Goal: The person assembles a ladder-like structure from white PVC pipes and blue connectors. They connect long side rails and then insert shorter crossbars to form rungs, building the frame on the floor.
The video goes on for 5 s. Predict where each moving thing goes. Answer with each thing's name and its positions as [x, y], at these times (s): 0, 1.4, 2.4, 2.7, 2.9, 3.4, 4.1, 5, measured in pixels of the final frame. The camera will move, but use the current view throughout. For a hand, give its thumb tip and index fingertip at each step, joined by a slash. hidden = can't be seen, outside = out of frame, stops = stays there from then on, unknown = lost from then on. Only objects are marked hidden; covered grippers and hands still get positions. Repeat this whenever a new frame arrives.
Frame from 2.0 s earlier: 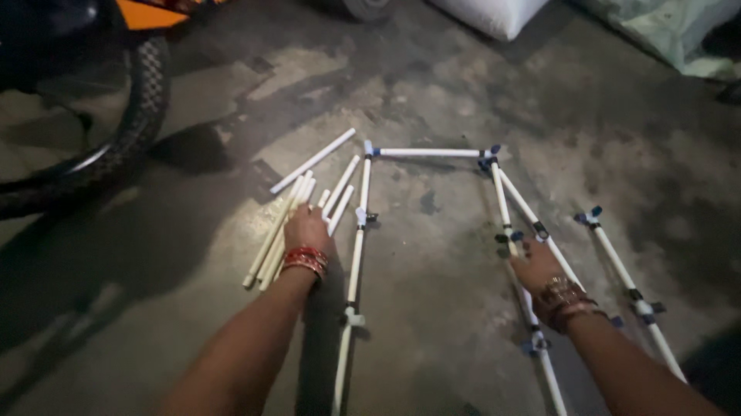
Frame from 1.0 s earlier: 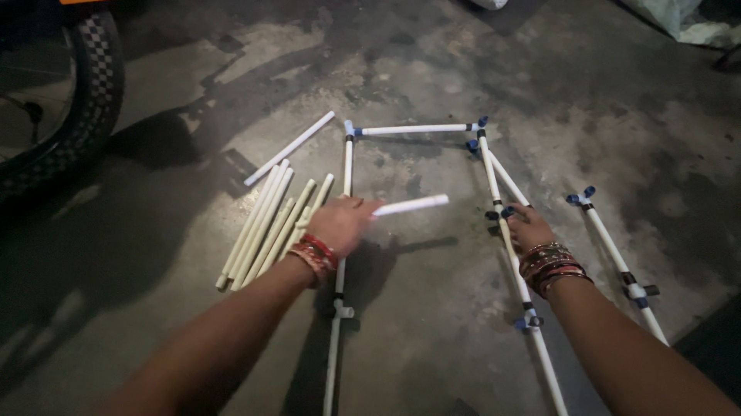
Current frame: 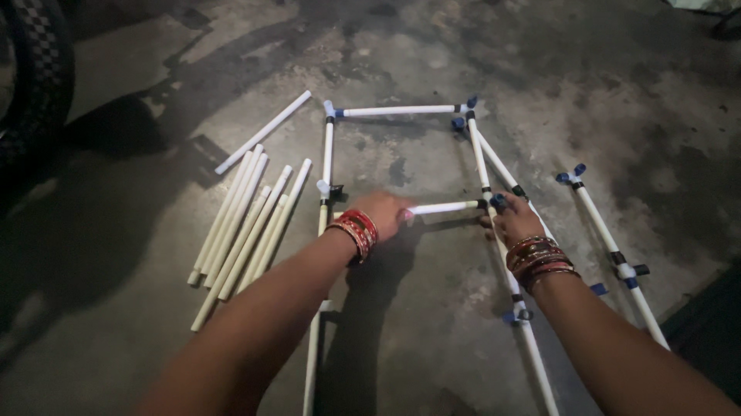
white PVC ladder frame with blue connectors: [415, 268] [436, 274] [423, 286] [428, 290] [426, 290] [433, 291] [443, 297] [448, 290]
short white PVC pipe: [408, 211] [436, 205] [422, 219] [426, 218] [423, 225] [430, 217] [440, 227] [446, 213]
left hand: [406, 212]/[411, 213] [355, 191]/[337, 191] [359, 213]/[353, 208] [364, 207]/[360, 204] [360, 205]/[361, 201] [360, 202]/[365, 202] [375, 207]/[377, 206] [368, 199]/[365, 197]
right hand: [497, 218]/[494, 196] [511, 194]/[508, 200] [488, 206]/[512, 191] [392, 228]/[387, 206] [394, 206]/[395, 203] [380, 220]/[388, 216] [386, 226]/[394, 220] [525, 208]/[522, 224]

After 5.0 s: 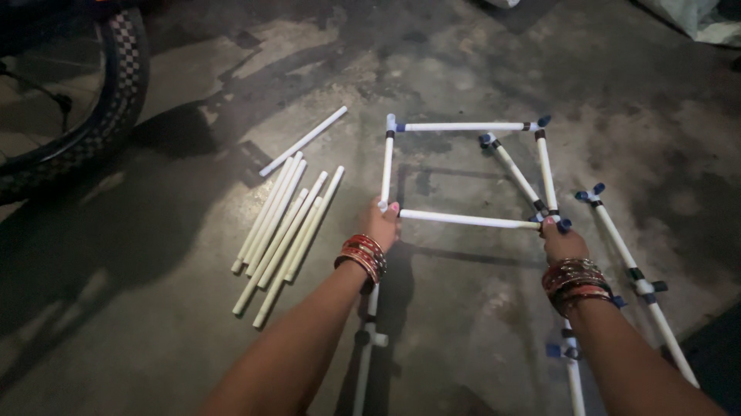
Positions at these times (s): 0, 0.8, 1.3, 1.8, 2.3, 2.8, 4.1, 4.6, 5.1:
white PVC ladder frame with blue connectors: [470, 295] [460, 294] [460, 301] [455, 305] [470, 306] [470, 307] [470, 307] [473, 309] [477, 313]
short white PVC pipe: [470, 221] [457, 223] [462, 232] [455, 240] [469, 247] [469, 247] [473, 238] [477, 240] [479, 243]
left hand: [398, 204]/[394, 202] [381, 213]/[380, 211] [381, 215]/[385, 212] [387, 223]/[388, 210] [389, 185]/[394, 185] [400, 190]/[397, 193] [401, 217]/[407, 216] [405, 217]/[410, 217] [402, 223]/[406, 219]
right hand: [547, 220]/[543, 236] [534, 219]/[531, 236] [540, 231]/[535, 248] [459, 228]/[475, 203] [404, 217]/[402, 218] [405, 217]/[403, 218] [432, 232]/[436, 228] [436, 232]/[438, 226] [431, 237]/[436, 235]

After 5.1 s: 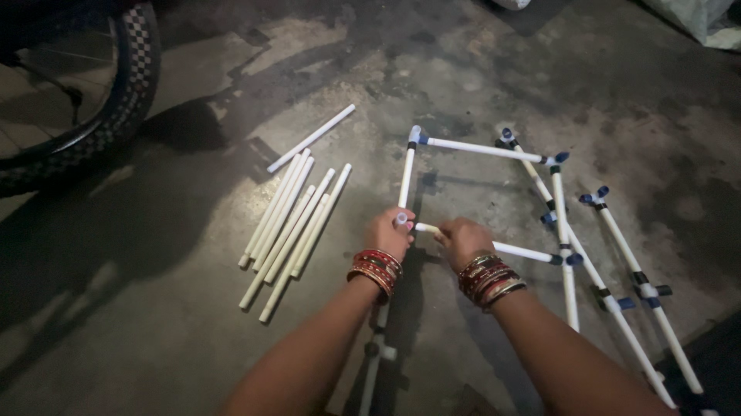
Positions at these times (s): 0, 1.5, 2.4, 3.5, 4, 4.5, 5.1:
white PVC ladder frame with blue connectors: [482, 312] [497, 320] [482, 319] [486, 318] [484, 319] [480, 314] [461, 302]
short white PVC pipe: [484, 243] [520, 262] [481, 263] [490, 248] [490, 249] [486, 244] [465, 227]
left hand: [407, 223]/[411, 219] [434, 229]/[422, 236] [418, 225]/[415, 229] [417, 227]/[414, 228] [422, 226]/[414, 222] [420, 228]/[409, 216] [394, 233]/[375, 214]
right hand: [436, 237]/[440, 234] [424, 202]/[430, 211] [442, 269]/[445, 254] [440, 234]/[449, 237] [433, 235]/[446, 238] [562, 251]/[553, 268] [563, 223]/[553, 232]

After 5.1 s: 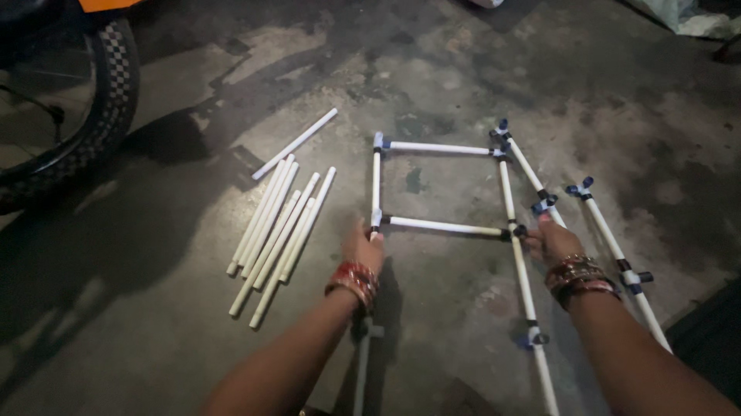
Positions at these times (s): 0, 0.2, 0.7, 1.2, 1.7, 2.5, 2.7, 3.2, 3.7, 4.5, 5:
white PVC ladder frame with blue connectors: [448, 300] [448, 304] [454, 283] [456, 278] [469, 242] [461, 241] [468, 251] [465, 216] [463, 201] [462, 209] [462, 209]
short white PVC pipe: [446, 226] [447, 228] [451, 203] [451, 189] [465, 158] [460, 162] [467, 173] [459, 146] [462, 135] stops
left hand: [379, 235]/[360, 218] [376, 264]/[356, 243] [379, 238]/[369, 226] [374, 237]/[374, 229] [396, 198]/[397, 190] [385, 230]/[361, 217] [398, 272]/[372, 271] [394, 257]/[388, 249] [390, 237]/[387, 229] [313, 241]/[316, 232] [294, 247]/[293, 246]
right hand: [544, 218]/[535, 228] [529, 259]/[526, 271] [526, 275]/[531, 284] [526, 261]/[534, 268] [537, 219]/[541, 223] [557, 324]/[557, 336] [561, 347]/[565, 360] [553, 310]/[561, 302] [535, 291]/[542, 288] [495, 266]/[517, 244] [488, 250]/[510, 230]

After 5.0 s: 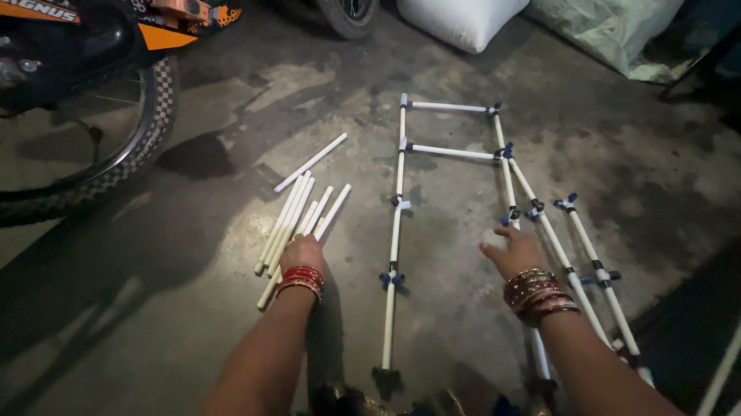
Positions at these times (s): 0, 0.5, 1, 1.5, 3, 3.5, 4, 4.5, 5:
white PVC ladder frame with blue connectors: [456, 213] [456, 213] [456, 213] [452, 215] [450, 223] stops
short white PVC pipe: [320, 231] [376, 232] [426, 231] [444, 232] [446, 222] [446, 221] [449, 224] stops
left hand: [311, 250]/[309, 250] [372, 239]/[371, 230] [417, 240]/[430, 226] [423, 242]/[441, 228] [437, 220]/[440, 223] [400, 232]/[396, 211] [387, 222]/[388, 218] [390, 225]/[393, 216] [393, 222]/[395, 222]
right hand: [481, 248]/[498, 232] [525, 259]/[537, 249] [520, 241]/[533, 228] [517, 219]/[505, 228] [515, 230]/[505, 230] [451, 224]/[453, 209] [418, 226]/[419, 223] stops

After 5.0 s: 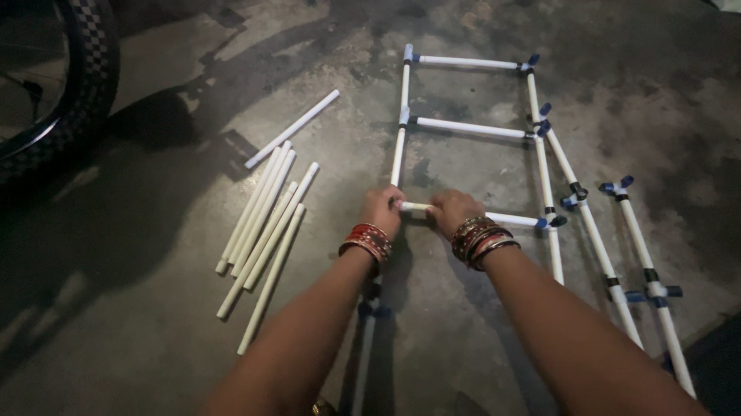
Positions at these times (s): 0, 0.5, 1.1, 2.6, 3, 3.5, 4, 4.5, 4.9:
white PVC ladder frame with blue connectors: [470, 215] [475, 217] [469, 209] [460, 159] [460, 159] [460, 159] [459, 157] [461, 157] [455, 154]
short white PVC pipe: [470, 127] [473, 128] [471, 122] [465, 77] stops
short white PVC pipe: [468, 214] [474, 217] [465, 208] [458, 151] stops
short white PVC pipe: [272, 277] [272, 277] [272, 277] [266, 274] [360, 236] [448, 241] [452, 257] [452, 227] [444, 233]
left hand: [399, 200]/[402, 200] [410, 208]/[405, 190] [394, 201]/[393, 180] [293, 243]/[282, 233] [400, 210]/[402, 204] [486, 237]/[508, 225] [490, 252]/[513, 241] [496, 241]/[505, 243] [491, 239]/[505, 237]
right hand: [427, 209]/[432, 210] [433, 207]/[443, 191] [553, 208]/[551, 222] [588, 258]/[571, 258] [578, 248]/[562, 252] [581, 240]/[560, 235] [565, 241]/[549, 234] [572, 240]/[545, 239] [555, 239]/[537, 236]

